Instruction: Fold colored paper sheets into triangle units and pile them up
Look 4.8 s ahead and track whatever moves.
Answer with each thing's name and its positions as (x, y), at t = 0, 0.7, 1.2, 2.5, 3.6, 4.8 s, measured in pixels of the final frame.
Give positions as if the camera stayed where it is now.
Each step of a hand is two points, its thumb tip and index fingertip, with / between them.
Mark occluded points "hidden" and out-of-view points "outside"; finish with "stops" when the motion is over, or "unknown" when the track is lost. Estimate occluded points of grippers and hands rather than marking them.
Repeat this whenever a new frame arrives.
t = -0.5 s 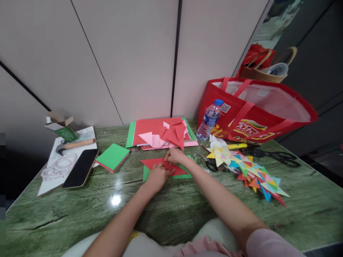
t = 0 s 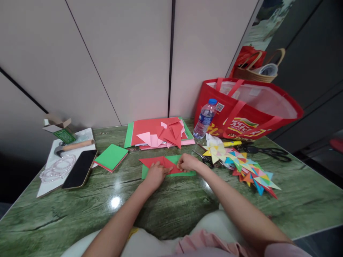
red folded paper triangle: (161, 164) (162, 164) (161, 164) (174, 135) stops
green paper sheet: (174, 160) (174, 160) (174, 160) (174, 160) (164, 166) (167, 165)
left hand: (168, 171)/(171, 170) (169, 172)/(172, 169) (168, 174)/(169, 169) (96, 157)/(75, 153) (150, 181)/(157, 172) (155, 171)/(155, 178)
right hand: (180, 168)/(179, 171) (187, 174)/(188, 178) (177, 172)/(176, 168) (175, 182)/(169, 163) (180, 174)/(174, 160) (178, 176)/(174, 164)

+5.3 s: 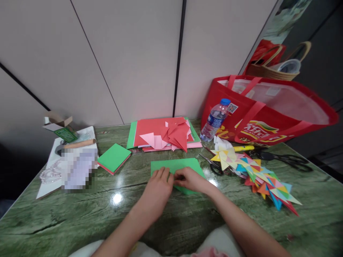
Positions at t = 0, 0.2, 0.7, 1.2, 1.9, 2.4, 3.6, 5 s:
left hand: (168, 186)/(172, 179) (171, 192)/(172, 181) (167, 194)/(170, 179) (167, 201)/(170, 183) (169, 205)/(173, 180) (163, 205)/(173, 181) (167, 207)/(167, 177) (167, 213)/(169, 180)
right hand: (174, 184)/(177, 186) (175, 187)/(180, 184) (172, 189)/(175, 183) (172, 185)/(175, 184) (175, 182)/(173, 179) (182, 187)/(172, 175) (186, 184)/(173, 173) (183, 182)/(172, 174)

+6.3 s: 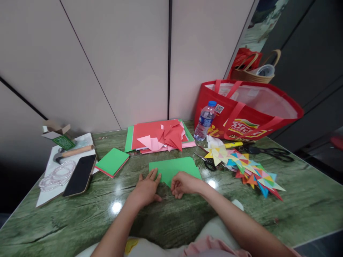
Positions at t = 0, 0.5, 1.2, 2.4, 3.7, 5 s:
green paper sheet: (173, 172) (175, 173) (175, 173) (168, 171) (168, 169) (167, 168)
left hand: (158, 201)/(162, 176) (160, 204)/(164, 175) (163, 199)/(166, 175) (165, 185)/(166, 171) (168, 182)/(174, 170) (166, 179)/(173, 171)
right hand: (172, 197)/(173, 194) (194, 173)/(192, 164) (191, 165)/(191, 165) (177, 172)/(175, 169) (178, 177)/(176, 173) (177, 173)/(177, 172)

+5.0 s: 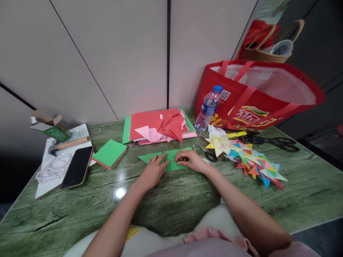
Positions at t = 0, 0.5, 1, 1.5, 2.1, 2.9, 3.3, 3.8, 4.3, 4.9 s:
left hand: (164, 170)/(171, 162) (164, 170)/(172, 168) (163, 170)/(171, 166) (163, 169)/(171, 167) (163, 169)/(171, 167) (163, 170)/(171, 167) (163, 170)/(171, 167) (167, 172)/(170, 173) (166, 169)/(175, 166) (165, 171)/(174, 166)
right hand: (176, 164)/(176, 163) (177, 163)/(177, 163) (183, 162)/(182, 162) (184, 162)/(182, 161) (185, 163)/(182, 162) (185, 163)/(182, 162) (185, 163)/(181, 162) (185, 164)/(181, 164) (177, 159)/(174, 164) (164, 152)/(161, 155)

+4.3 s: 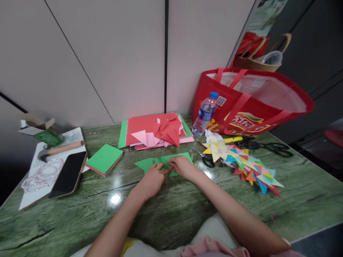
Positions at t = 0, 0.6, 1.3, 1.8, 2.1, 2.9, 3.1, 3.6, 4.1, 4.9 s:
green paper sheet: (161, 163) (159, 165) (161, 163) (162, 163) (162, 164) (170, 131) stops
green paper sheet: (184, 156) (184, 156) (184, 156) (184, 156) (184, 156) (184, 156) (184, 156) (168, 166) (169, 166) (169, 169)
left hand: (164, 176)/(172, 173) (162, 177)/(171, 172) (162, 178)/(169, 178) (162, 178)/(169, 176) (163, 179)/(169, 175) (154, 169)/(156, 161) (154, 182)/(155, 165) (154, 180)/(153, 181) (157, 177)/(159, 178) (154, 198)/(157, 201)
right hand: (174, 165)/(171, 170) (161, 158)/(158, 160) (181, 165)/(177, 168) (184, 166)/(181, 165) (178, 169)/(178, 165) (176, 140)/(180, 141) (178, 142)/(181, 138) (173, 185)/(165, 168) (164, 181)/(165, 181) (166, 194)/(159, 175)

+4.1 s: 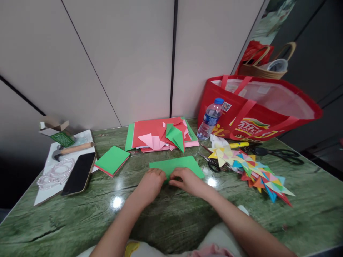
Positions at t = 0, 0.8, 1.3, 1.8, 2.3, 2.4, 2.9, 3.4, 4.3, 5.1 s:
left hand: (163, 179)/(165, 180) (160, 200)/(163, 203) (171, 210)/(170, 205) (171, 199)/(171, 189) unknown
right hand: (170, 183)/(171, 184) (171, 197)/(165, 177) (171, 188)/(164, 176) (173, 188)/(164, 176) (173, 189)/(163, 174) (174, 191)/(163, 174) (172, 178)/(174, 182) (172, 181)/(172, 175) (174, 180)/(170, 178) (173, 180)/(170, 179)

